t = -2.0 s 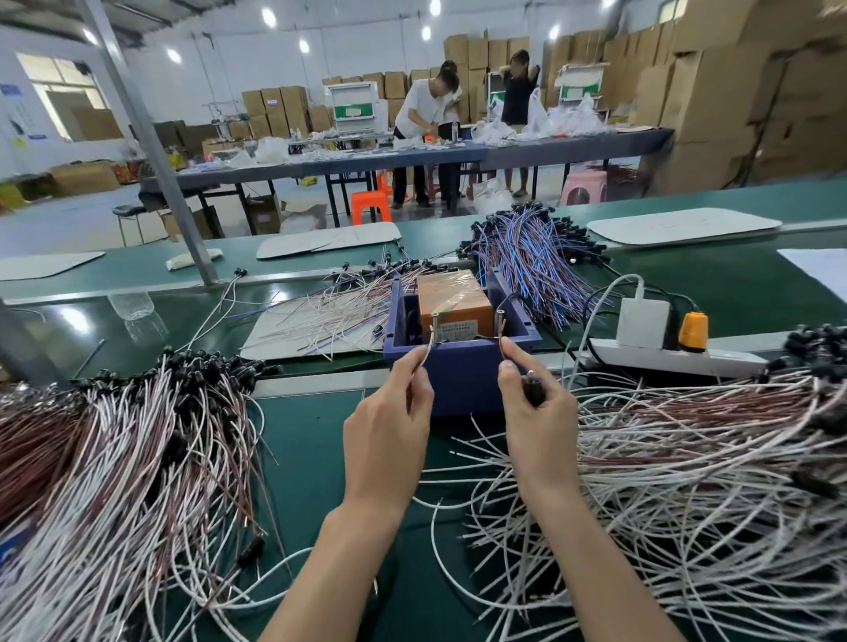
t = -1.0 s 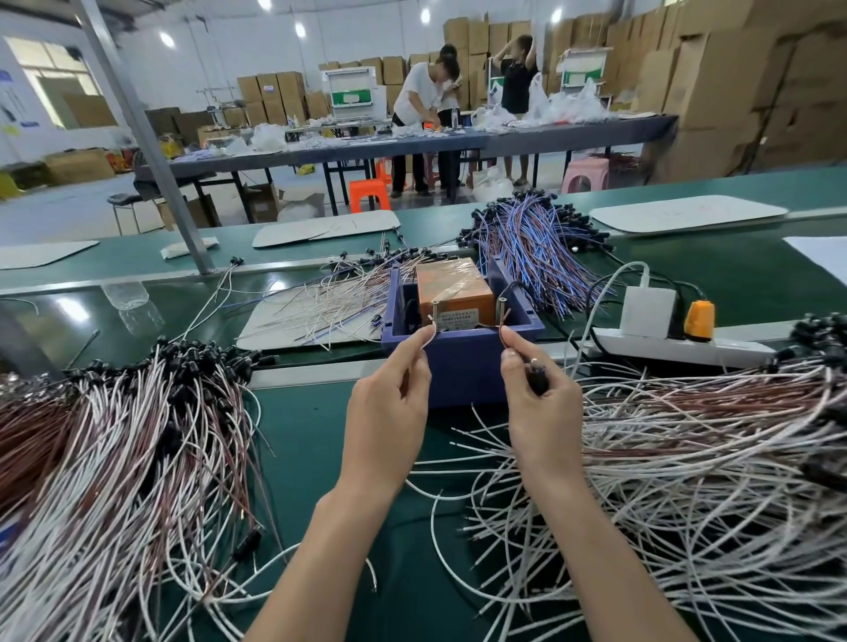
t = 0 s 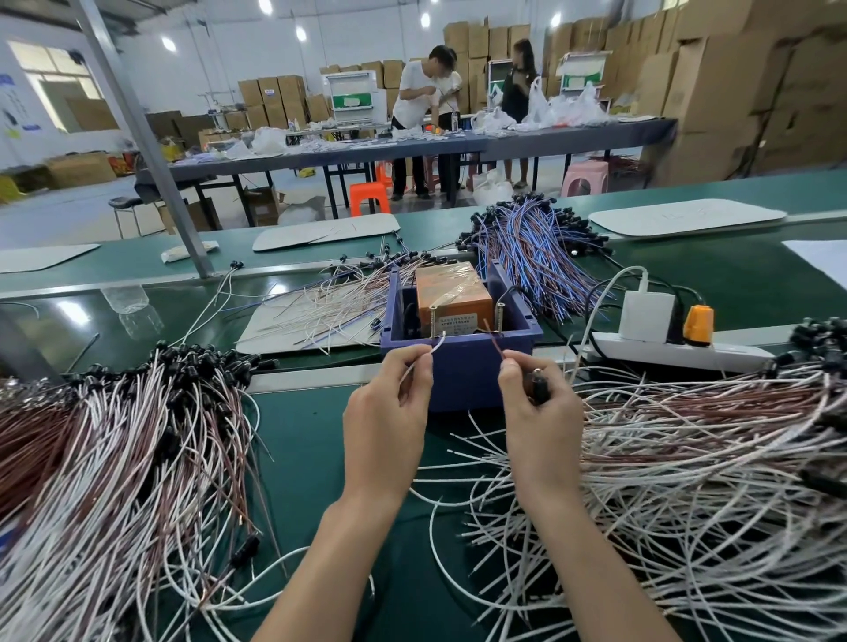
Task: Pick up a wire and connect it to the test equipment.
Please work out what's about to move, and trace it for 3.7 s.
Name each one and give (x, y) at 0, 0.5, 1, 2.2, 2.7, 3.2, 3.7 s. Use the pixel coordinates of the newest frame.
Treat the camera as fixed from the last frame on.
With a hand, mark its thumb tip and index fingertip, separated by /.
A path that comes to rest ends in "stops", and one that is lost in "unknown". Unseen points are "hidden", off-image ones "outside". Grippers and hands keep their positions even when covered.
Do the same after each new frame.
white and brown wire with black socket: (539, 387) (548, 381) (551, 380) (552, 373) (584, 398) (526, 432) hidden
left hand: (425, 358)/(433, 355) (416, 353)/(422, 352) (409, 351)/(414, 350) (410, 352)/(414, 352) (396, 352)/(374, 318) (522, 459)/(535, 443) (285, 265)/(291, 278)
right hand: (508, 359)/(500, 358) (522, 350)/(511, 353) (526, 350)/(517, 352) (524, 342)/(513, 345) (570, 349)/(531, 351) (592, 292)/(554, 309) (510, 371)/(490, 349)

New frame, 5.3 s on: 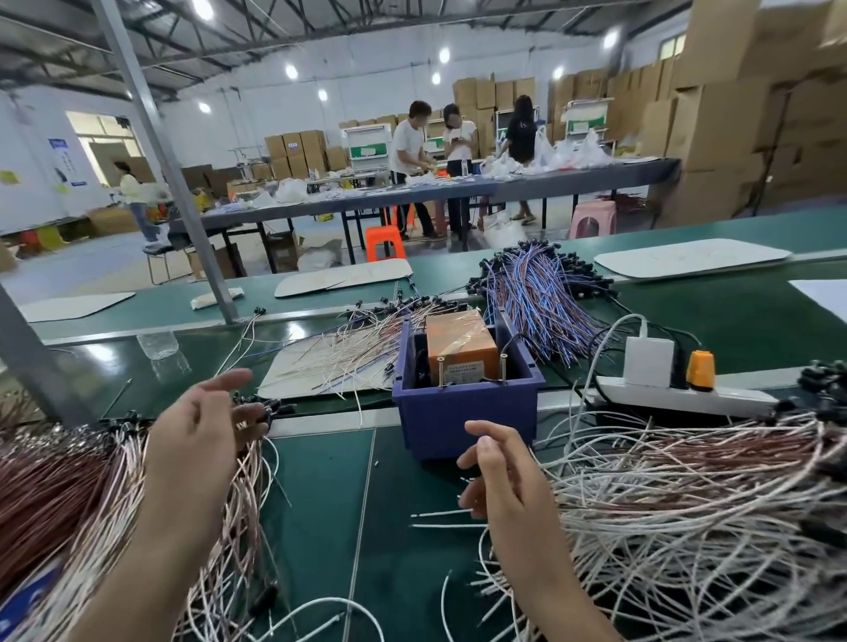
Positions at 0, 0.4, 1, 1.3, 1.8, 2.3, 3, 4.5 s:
white and brown wire with black socket: (251, 418) (367, 581) (369, 523) (442, 485) (455, 499) (562, 501) (420, 551) (467, 628)
right hand: (482, 439)/(459, 430) (394, 506)/(388, 509) (433, 473)/(416, 458) (562, 407)/(547, 388) (608, 404)/(611, 450) (637, 412)/(658, 495) (418, 501)/(412, 509) (532, 420)/(506, 413)

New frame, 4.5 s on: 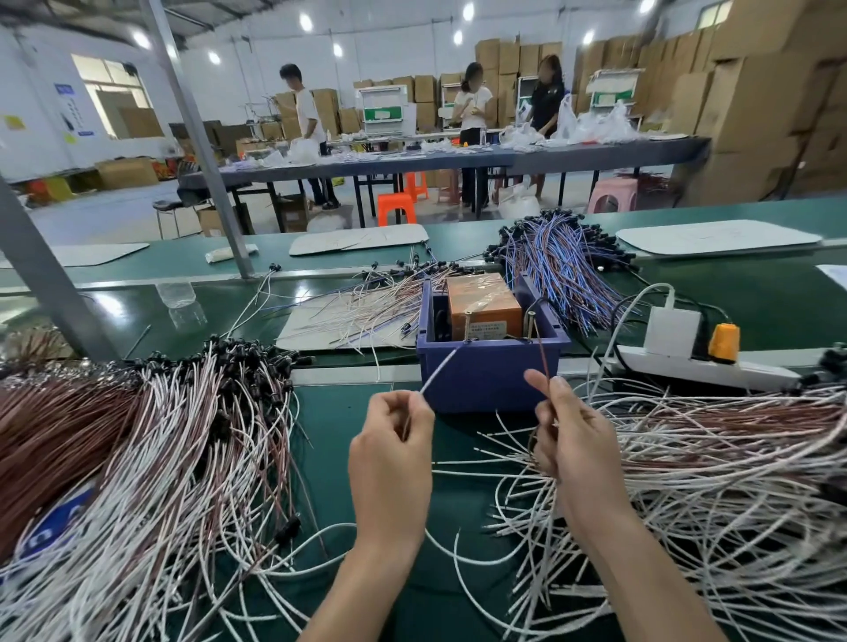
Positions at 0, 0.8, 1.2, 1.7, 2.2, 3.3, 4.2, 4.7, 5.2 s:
white and brown wire with black socket: (483, 561) (483, 537) (483, 537) (487, 470) hidden hidden hidden hidden hidden
white and brown wire with black socket: hidden hidden hidden hidden hidden (194, 441) (536, 487) (488, 406) (486, 414)
left hand: (417, 395)/(424, 410) (432, 372)/(429, 386) (432, 371)/(429, 384) (382, 396)/(368, 370) (389, 391)/(373, 363) (209, 392)/(192, 413) (480, 484)/(473, 478) (471, 390)/(463, 379) (405, 372)/(431, 372)
right hand: (555, 376)/(529, 368) (571, 375)/(561, 370) (574, 377)/(563, 371) (638, 360)/(611, 348) outside/(836, 291) (528, 494)/(511, 467) (690, 369)/(629, 357) (497, 416)/(488, 430) (496, 433)/(488, 450)

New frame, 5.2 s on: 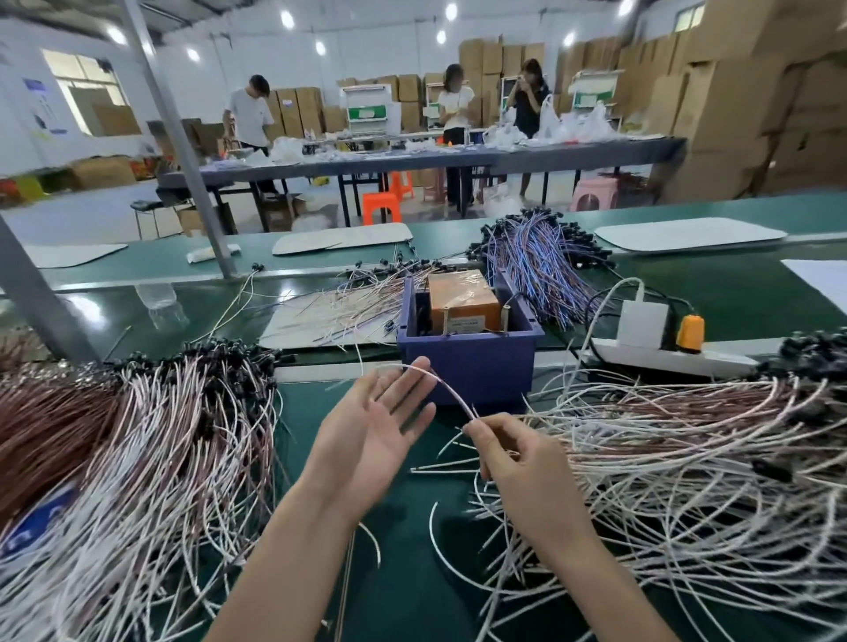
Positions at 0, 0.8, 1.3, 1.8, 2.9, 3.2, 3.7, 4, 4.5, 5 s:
white and brown wire with black socket: (463, 404) (428, 468) (451, 418) (483, 475) (474, 471) (472, 476) (475, 478) (474, 478) (474, 478) (471, 467)
left hand: (385, 365)/(411, 365) (398, 396)/(416, 386) (385, 393)/(398, 385) (432, 409)/(441, 381) (421, 402)/(428, 375) (432, 402)/(445, 375) (438, 404)/(451, 377) (439, 404)/(452, 376) (440, 404)/(453, 377) (424, 392)/(430, 372)
right hand: (473, 422)/(465, 439) (443, 464)/(433, 454) (491, 415)/(465, 421) (557, 372)/(539, 389) (519, 351)/(509, 371) (520, 351)/(509, 370) (519, 351)/(506, 366) (516, 351)/(504, 367) (515, 352)/(501, 369) (528, 354)/(506, 362)

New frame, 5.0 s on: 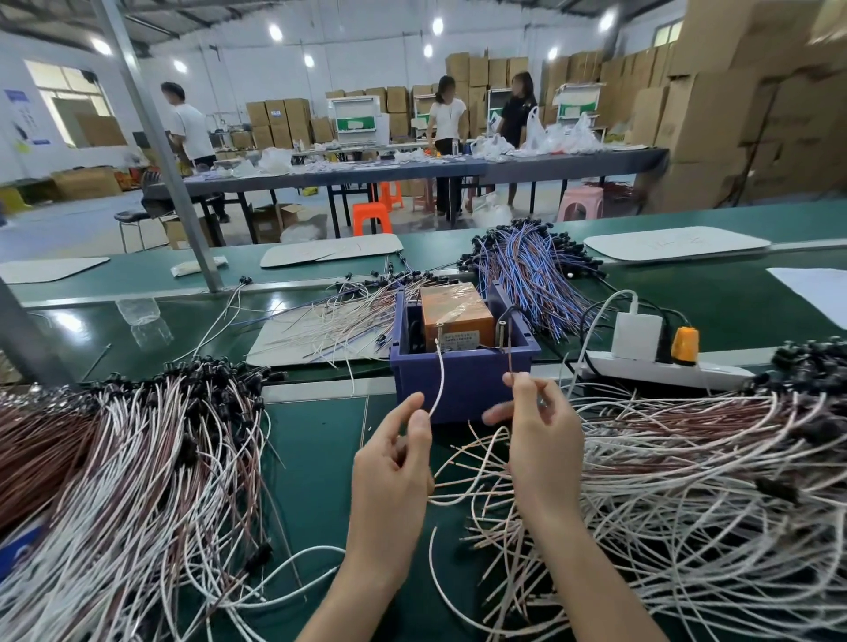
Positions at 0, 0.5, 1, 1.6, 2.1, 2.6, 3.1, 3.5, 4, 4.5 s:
white and brown wire with black socket: (470, 492) (566, 438) (779, 436) hidden hidden hidden hidden hidden hidden hidden
white and brown wire with black socket: hidden hidden hidden hidden (163, 453) (217, 336) (450, 448) (484, 387) (479, 386) (462, 440)
left hand: (419, 415)/(426, 393) (407, 425)/(412, 418) (418, 429)/(433, 430) (178, 404)/(169, 414) (180, 409)/(166, 419) (233, 314)/(231, 318) (443, 438)/(435, 432) (405, 366)/(405, 361) (380, 342)/(399, 334) (363, 357)/(388, 406)
right hand: (526, 372)/(504, 381) (796, 322)/(710, 344) outside (508, 468)/(503, 447) (511, 464)/(499, 451) (499, 440)/(491, 400) (513, 399)/(488, 397) (502, 416)/(487, 419) (497, 423)/(489, 435) (509, 410)/(499, 429)

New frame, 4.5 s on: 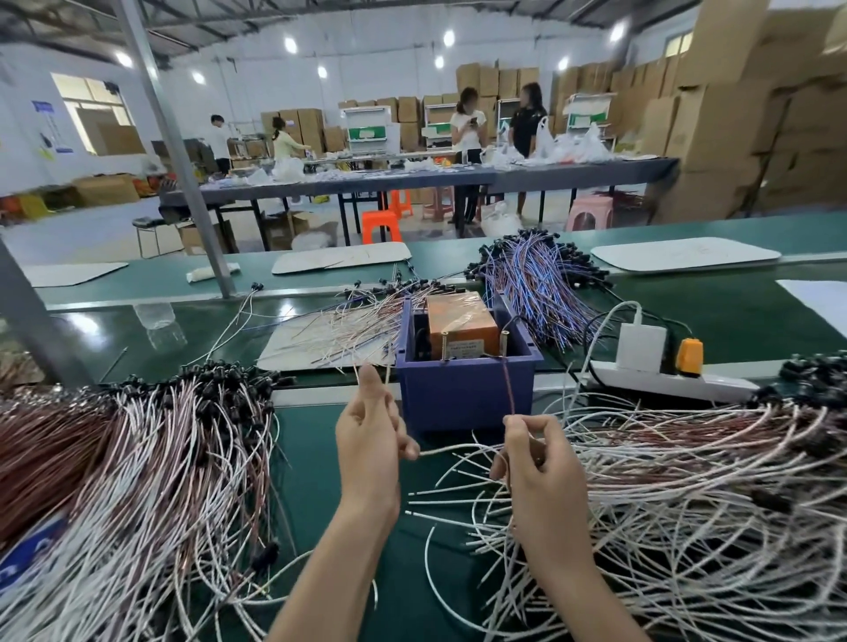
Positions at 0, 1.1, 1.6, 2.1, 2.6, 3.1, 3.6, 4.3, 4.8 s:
white and brown wire with black socket: (463, 446) (464, 452) (462, 451) (464, 450) (464, 450) (459, 446) (544, 413) (671, 424) hidden
left hand: (369, 364)/(393, 411) (391, 396)/(400, 400) (392, 404)/(402, 410) (407, 411)/(417, 415) (410, 410)/(418, 414) (371, 407)/(382, 407) (399, 402)/(422, 412) (354, 403)/(380, 405) (241, 399)/(234, 414)
right hand: (510, 418)/(500, 436) (510, 392)/(503, 385) (506, 395)/(496, 388) (508, 392)/(498, 384) (504, 396)/(494, 385) (519, 390)/(513, 371) (695, 358)/(664, 352) (775, 368)/(793, 345) (720, 391)/(719, 383)

